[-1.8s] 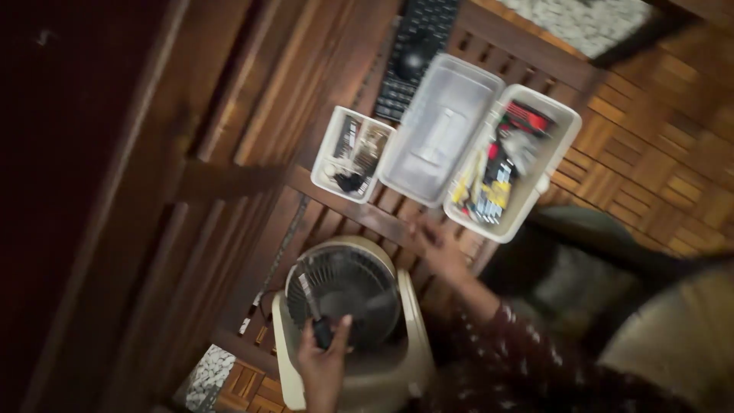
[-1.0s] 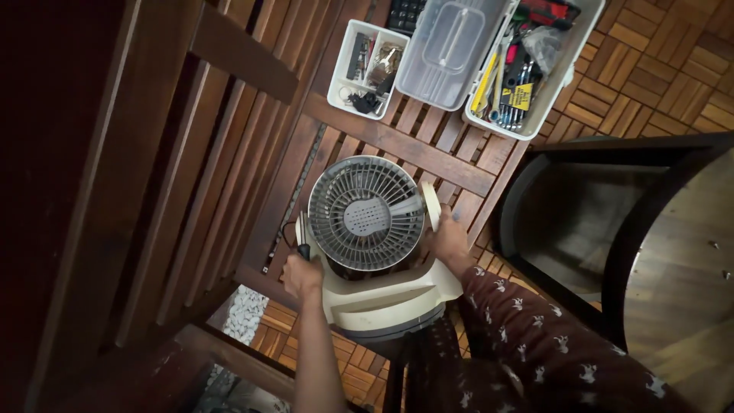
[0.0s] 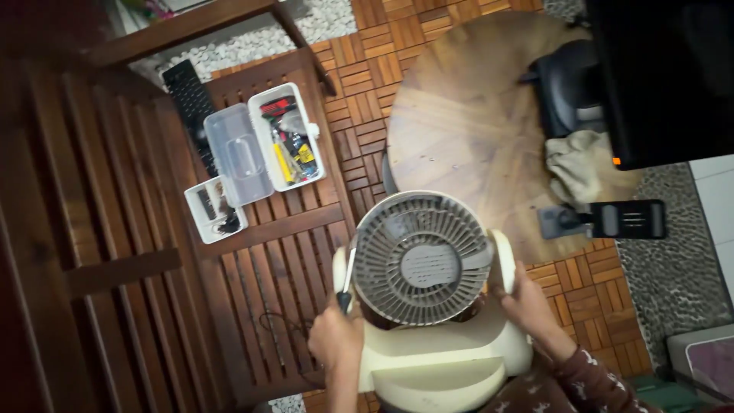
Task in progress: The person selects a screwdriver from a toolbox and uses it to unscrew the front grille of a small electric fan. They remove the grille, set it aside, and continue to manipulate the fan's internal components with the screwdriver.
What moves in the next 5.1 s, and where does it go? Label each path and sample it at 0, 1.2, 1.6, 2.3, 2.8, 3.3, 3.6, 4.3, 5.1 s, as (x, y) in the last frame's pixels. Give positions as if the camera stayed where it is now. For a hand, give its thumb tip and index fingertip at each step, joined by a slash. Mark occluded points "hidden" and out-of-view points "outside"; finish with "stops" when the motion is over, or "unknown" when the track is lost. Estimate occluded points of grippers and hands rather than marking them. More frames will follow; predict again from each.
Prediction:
black-handled screwdriver: (346, 287) (414, 154) (440, 154) (449, 155) (444, 96) (443, 100) (447, 98) (422, 83) (419, 199)
small cream electric fan with grey grille: (427, 294) (483, 270) (479, 270) (467, 255) (462, 240) (465, 220) (466, 217) (477, 194) (477, 194)
left hand: (356, 305)/(338, 296) (408, 174)/(406, 162) (421, 172)/(424, 160) (432, 162)/(437, 157) (436, 109)/(434, 108) (435, 113)/(431, 110) (433, 113)/(435, 108) (424, 103)/(411, 95) (400, 225)/(409, 203)
right hand: (496, 287)/(505, 265) (550, 284)/(568, 269) (545, 284)/(563, 267) (536, 277)/(561, 255) (530, 265)/(560, 251) (536, 246)/(556, 232) (537, 242)/(553, 232) (508, 216)/(560, 179) (440, 222)/(463, 152)

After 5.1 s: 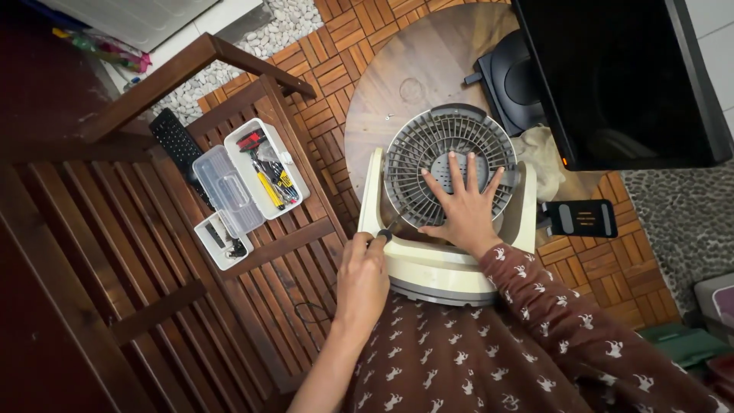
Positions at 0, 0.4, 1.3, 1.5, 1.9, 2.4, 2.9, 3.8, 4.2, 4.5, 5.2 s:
black-handled screwdriver: (388, 232) (381, 229) (396, 227) (399, 227) (400, 227) (401, 226) (399, 227) (397, 225) (400, 223) (402, 228) (391, 231)
left hand: (377, 258)/(380, 237) (365, 257)/(374, 233) (385, 253)/(401, 229) (384, 259)/(396, 231) (408, 233)/(384, 234) (383, 252)/(395, 233) (405, 229)/(380, 236) (385, 253)/(395, 235) (381, 248)/(385, 231) (415, 237)/(384, 232) (392, 234)/(385, 206)

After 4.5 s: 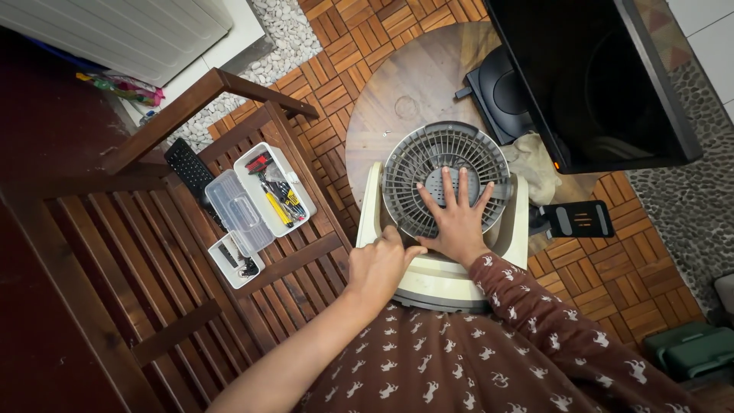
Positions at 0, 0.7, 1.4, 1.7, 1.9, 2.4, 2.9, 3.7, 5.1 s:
black-handled screwdriver: (404, 239) (393, 242) (389, 238) (386, 231) (388, 232) (389, 234) (387, 231) (386, 237) (380, 233)
left hand: (418, 247)/(387, 244) (394, 244)/(386, 217) (403, 242)/(388, 212) (403, 240)/(388, 216) (399, 243)/(381, 221) (396, 239)/(395, 206) (402, 238)/(389, 213) (393, 241)/(383, 213) (395, 236)/(374, 215)
right hand: (418, 241)/(418, 185) (419, 241)/(417, 186) (421, 235)/(426, 188) (424, 236)/(415, 214) (419, 237)/(410, 214) (417, 235)/(409, 210) (412, 236)/(412, 224) stops

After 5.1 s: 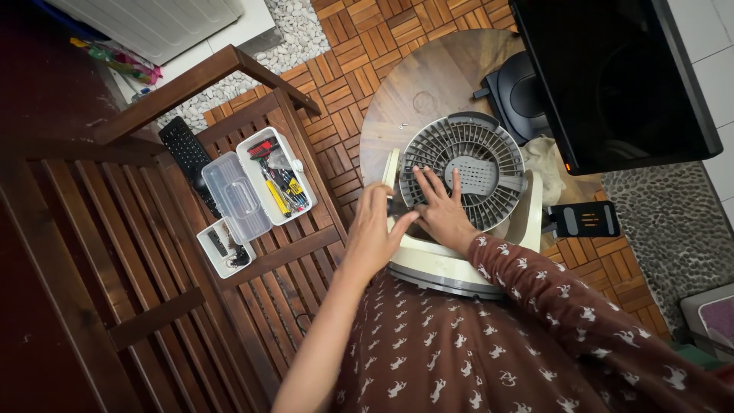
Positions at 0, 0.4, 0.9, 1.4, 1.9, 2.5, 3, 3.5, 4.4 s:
black-handled screwdriver: (398, 209) (399, 215) (387, 214) (385, 221) (393, 222) (406, 213) (381, 216) (378, 220) (386, 218)
left hand: (413, 213)/(394, 189) (412, 220)/(397, 194) (404, 209)/(375, 212) (396, 214)/(374, 219) (400, 223)/(378, 224) (431, 215)/(404, 203) (390, 206)/(365, 215) (374, 218)/(360, 215) (385, 224)/(372, 214)

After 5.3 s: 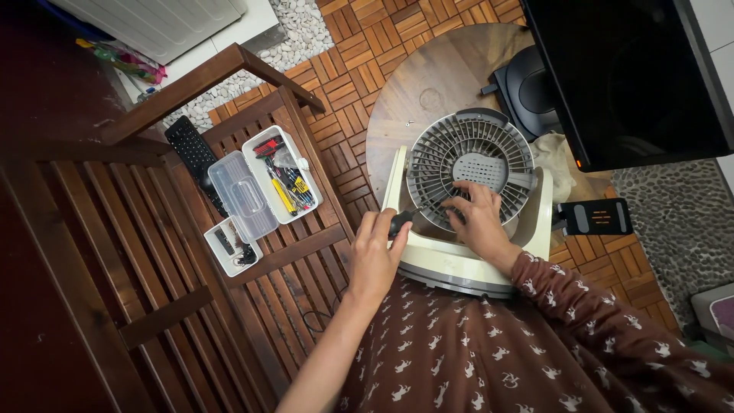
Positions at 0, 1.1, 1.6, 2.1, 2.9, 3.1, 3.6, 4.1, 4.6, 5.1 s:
black-handled screwdriver: (405, 219) (405, 215) (405, 215) (406, 217) (432, 203) (427, 199) (472, 192) (489, 196) (494, 195) (496, 196)
left hand: (406, 226)/(393, 213) (407, 223)/(394, 209) (408, 222)/(394, 209) (415, 224)/(394, 212) (450, 205)/(432, 184) (452, 209)/(424, 192) (417, 219)/(420, 215) (412, 215)/(408, 217) stops
right hand: (450, 216)/(445, 206) (450, 216)/(445, 206) (449, 216)/(446, 207) (448, 217)/(444, 206) (426, 214)/(423, 198) (430, 213)/(424, 201) (452, 204)/(447, 196) (465, 209)/(462, 203) stops

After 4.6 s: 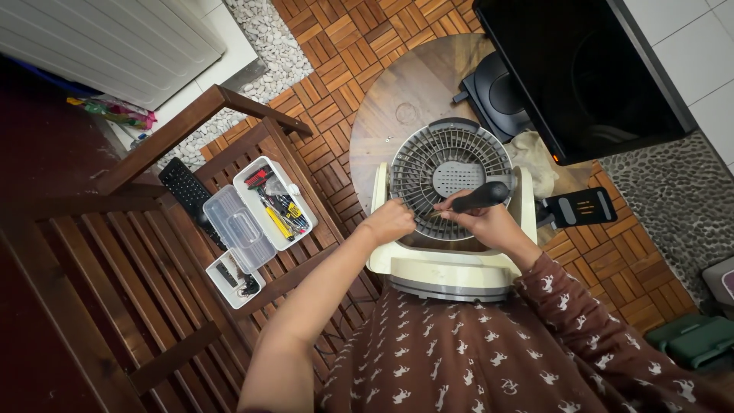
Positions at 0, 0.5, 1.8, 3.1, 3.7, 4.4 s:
black-handled screwdriver: (471, 201) (474, 201) (458, 183) (361, 129) (378, 139) (404, 138)
left hand: (402, 225)/(398, 228) (400, 228)/(396, 230) (380, 145)/(378, 143) (376, 134)/(354, 106) (393, 143)/(376, 124) (398, 152)/(417, 118)
right hand: (446, 216)/(445, 210) (449, 218)/(447, 210) (428, 184)/(428, 177) (397, 165)/(403, 131) (409, 185)/(434, 145) (413, 180)/(433, 143)

